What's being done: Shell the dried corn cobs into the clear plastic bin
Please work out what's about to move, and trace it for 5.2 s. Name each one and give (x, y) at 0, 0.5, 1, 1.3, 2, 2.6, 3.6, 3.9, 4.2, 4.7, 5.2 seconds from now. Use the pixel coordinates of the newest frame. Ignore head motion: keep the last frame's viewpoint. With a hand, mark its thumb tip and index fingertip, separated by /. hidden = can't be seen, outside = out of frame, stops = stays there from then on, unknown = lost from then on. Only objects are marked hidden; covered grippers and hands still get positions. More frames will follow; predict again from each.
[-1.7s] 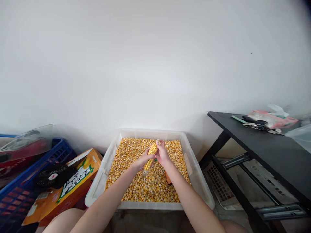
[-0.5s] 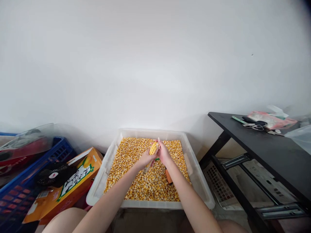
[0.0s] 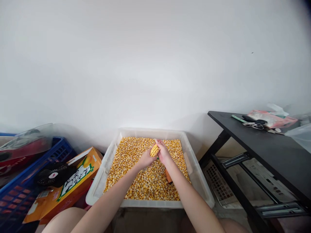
left hand: (156, 158)/(157, 151) (155, 157)/(154, 146) (155, 156)/(155, 147) (155, 157)/(155, 150) (156, 158)/(156, 148) (156, 158)/(156, 153) (154, 159)/(154, 156) stops

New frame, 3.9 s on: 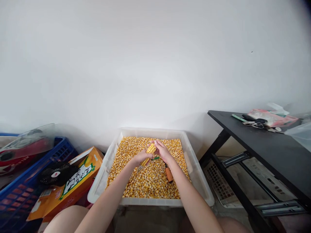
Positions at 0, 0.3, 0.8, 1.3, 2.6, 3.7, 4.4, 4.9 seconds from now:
left hand: (153, 158)/(154, 156) (154, 157)/(154, 155) (154, 157)/(153, 157) (154, 159)/(155, 157) (153, 158)/(154, 152) (154, 158)/(152, 147) stops
right hand: (154, 142)/(152, 143) (153, 144)/(151, 142) (153, 143)/(152, 143) (152, 143)/(153, 143) (153, 143)/(153, 141) (155, 143)/(157, 141) (156, 142)/(158, 138) (155, 142)/(159, 138)

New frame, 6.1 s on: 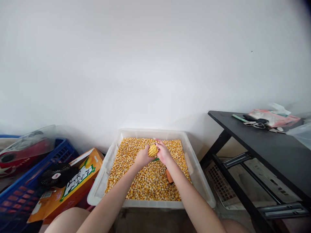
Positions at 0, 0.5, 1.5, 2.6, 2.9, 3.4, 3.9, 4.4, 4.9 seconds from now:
left hand: (153, 157)/(150, 150) (154, 156)/(150, 149) (152, 157)/(150, 150) (156, 157)/(154, 156) (156, 157)/(155, 155) (157, 157)/(154, 157) (155, 157)/(153, 157) (155, 157)/(154, 153) (155, 156)/(155, 150)
right hand: (156, 143)/(156, 140) (156, 143)/(157, 139) (153, 144)/(153, 142) (154, 143)/(153, 142) (155, 144)/(153, 142) (153, 144)/(152, 144) (152, 144)/(152, 145) (154, 143)/(153, 143) (154, 143)/(152, 142)

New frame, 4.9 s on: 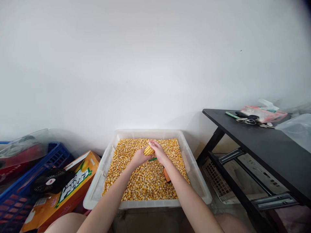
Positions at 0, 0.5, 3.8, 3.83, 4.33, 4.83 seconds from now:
dried yellow corn cob: (148, 153) (149, 152) (155, 159) (155, 159) (155, 158) (157, 155)
left hand: (152, 156)/(152, 150) (153, 156)/(151, 148) (157, 153)/(159, 159) (157, 153)/(159, 159) (155, 150)/(159, 158) (157, 150)/(159, 159)
right hand: (151, 143)/(148, 143) (154, 140)/(151, 142) (158, 144)/(161, 143) (158, 145)/(161, 143) (160, 144)/(163, 144) (163, 143)/(165, 144)

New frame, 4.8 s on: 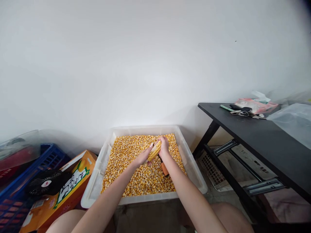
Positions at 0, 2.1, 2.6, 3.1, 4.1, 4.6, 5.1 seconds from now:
dried yellow corn cob: (154, 151) (156, 149) (147, 151) (144, 153) (143, 155) (143, 153) (145, 149)
left hand: (154, 146)/(156, 154) (153, 148)/(154, 152) (152, 141)/(153, 141) (148, 139)/(150, 137) (148, 141)/(152, 144) (146, 138)/(152, 146) (147, 138)/(150, 140)
right hand: (160, 139)/(161, 140) (164, 138)/(164, 139) (153, 134)/(151, 137) (151, 135)/(147, 138) (149, 137)/(146, 142) (149, 138)/(147, 142) (150, 135)/(148, 138)

